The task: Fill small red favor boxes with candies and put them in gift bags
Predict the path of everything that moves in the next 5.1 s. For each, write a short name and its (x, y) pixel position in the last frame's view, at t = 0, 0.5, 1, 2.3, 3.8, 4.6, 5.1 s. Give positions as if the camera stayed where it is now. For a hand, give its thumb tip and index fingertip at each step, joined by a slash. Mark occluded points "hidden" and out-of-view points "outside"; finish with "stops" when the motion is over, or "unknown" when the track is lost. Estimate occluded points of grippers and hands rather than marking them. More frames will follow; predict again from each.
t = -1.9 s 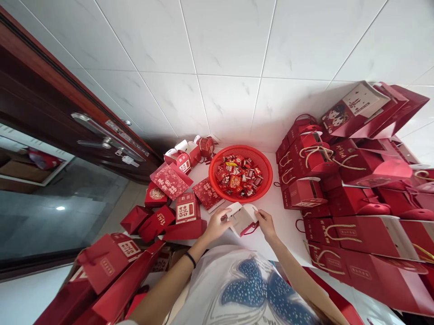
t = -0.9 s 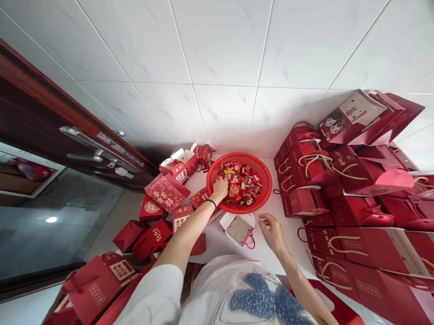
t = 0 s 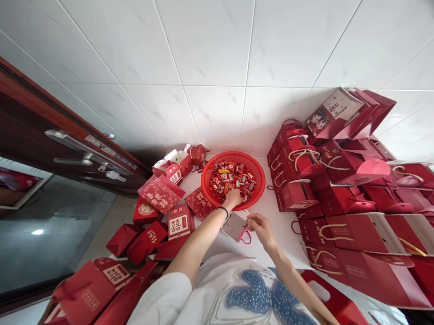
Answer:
handful of red wrapped candies: hidden (248, 211) (264, 222) (262, 219) (266, 218) (269, 221) (269, 222)
left hand: (245, 198)/(242, 195) (249, 207)/(249, 199) unknown
right hand: (246, 218)/(247, 219) (249, 204)/(246, 208) (265, 209)/(261, 212) (260, 211)/(257, 212) (267, 211)/(263, 209) (270, 213)/(267, 211) (271, 214)/(267, 212)

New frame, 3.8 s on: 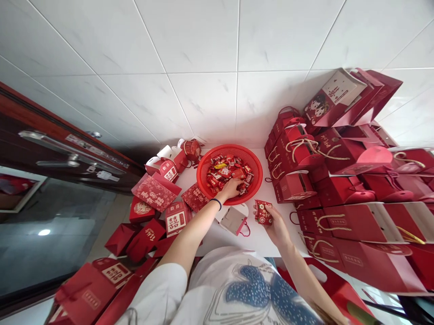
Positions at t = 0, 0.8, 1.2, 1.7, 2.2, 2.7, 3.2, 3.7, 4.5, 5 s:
small red favor box with cord handle: (234, 220) (234, 220) (234, 220) (234, 220) (234, 220) (234, 220) (236, 224) (234, 225) (230, 227) (241, 229)
handful of red wrapped candies: (264, 213) (266, 216) (267, 216) (266, 218) (264, 217) (261, 219) (260, 226) (242, 224) (231, 226) hidden
left hand: (237, 192)/(246, 185) (241, 194)/(243, 190) (227, 178)/(228, 180) (231, 191)/(233, 190) (232, 197)/(231, 190) (236, 204)/(235, 201) (228, 218)/(236, 209) (222, 226)/(223, 217) (223, 232)/(223, 218) (237, 226)/(244, 226)
right hand: (264, 205)/(261, 204) (268, 208)/(264, 206) (268, 208)/(264, 207) (267, 210)/(263, 208) (266, 210)/(261, 208) (262, 210)/(257, 208) (259, 217)/(256, 216) (240, 217)/(239, 216) (236, 221)/(232, 213) (245, 228)/(243, 224)

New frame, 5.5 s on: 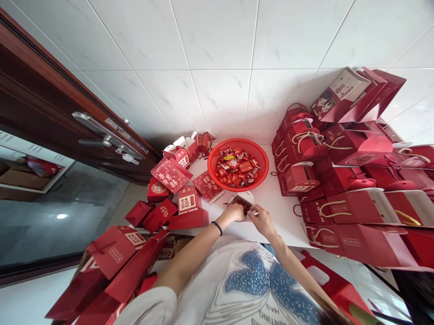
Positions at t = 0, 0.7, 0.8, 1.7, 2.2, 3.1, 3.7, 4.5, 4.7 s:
small red favor box with cord handle: (243, 206) (240, 208) (241, 208) (250, 208) (252, 208) (252, 207) (256, 207) (389, 166) outside
right hand: (249, 212)/(249, 212) (248, 212)/(248, 206) (248, 213)/(247, 206) (258, 205)/(255, 203) (260, 207)/(259, 210) (269, 203)/(269, 207) (259, 203)/(258, 201) unknown

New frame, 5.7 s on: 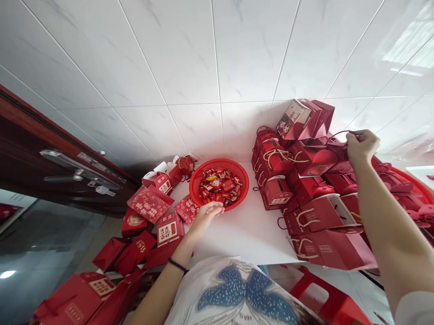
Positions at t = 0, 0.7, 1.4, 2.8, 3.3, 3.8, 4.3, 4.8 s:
small red favor box with double-happiness label: (162, 183) (162, 183) (162, 183) (158, 183) (180, 184) (220, 243) (226, 242) (224, 243)
left hand: (223, 209)/(223, 206) (222, 211)/(222, 209) (213, 214)/(213, 213) (161, 181)/(159, 179) (171, 180)/(174, 181) (218, 236)/(223, 237) (224, 251)/(225, 257) (218, 254)/(220, 241)

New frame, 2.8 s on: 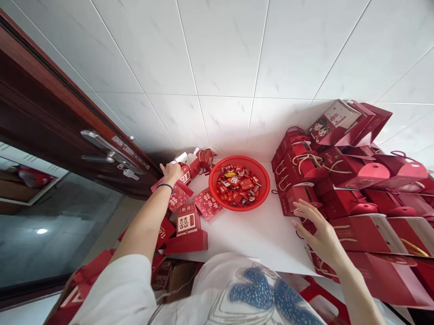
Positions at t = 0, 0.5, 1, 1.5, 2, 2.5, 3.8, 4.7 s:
small red favor box with double-happiness label: (182, 173) (209, 179) (242, 243) (245, 241) (243, 242) (243, 235) (244, 227) (244, 227)
left hand: (184, 171)/(182, 169) (200, 173)/(201, 174) (241, 236)/(245, 237) (243, 251)/(243, 256) (235, 252)/(238, 239) (228, 237)/(237, 230) (251, 184)/(255, 180) (260, 192)/(263, 196)
right hand: (294, 220)/(291, 205) (265, 213)/(260, 200) (243, 226)/(240, 224) (258, 240)/(244, 227) (256, 239)/(244, 232) (255, 232)/(249, 216) (269, 225)/(265, 226) (258, 208)/(256, 207)

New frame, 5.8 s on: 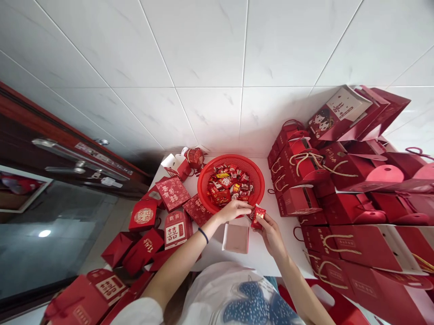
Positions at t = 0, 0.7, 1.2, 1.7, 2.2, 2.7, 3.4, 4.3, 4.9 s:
handful of red wrapped candies: (258, 217) (268, 225) (260, 222) (261, 225) (266, 227) (270, 233) (262, 241) (241, 239) (239, 243)
left hand: (252, 212)/(256, 209) (248, 185)/(245, 188) (243, 214)/(246, 211) (246, 233)/(255, 228) (243, 198)/(245, 197) (244, 196)/(243, 198) (235, 236)/(235, 230) (224, 246)/(229, 234) (223, 246)/(229, 234)
right hand: (256, 215)/(253, 212) (269, 219)/(264, 218) (263, 215)/(256, 213) (266, 221)/(259, 216) (271, 221)/(267, 218) (275, 227)/(271, 224) (263, 235)/(261, 232) (239, 234)/(243, 240) (243, 239)/(246, 245)

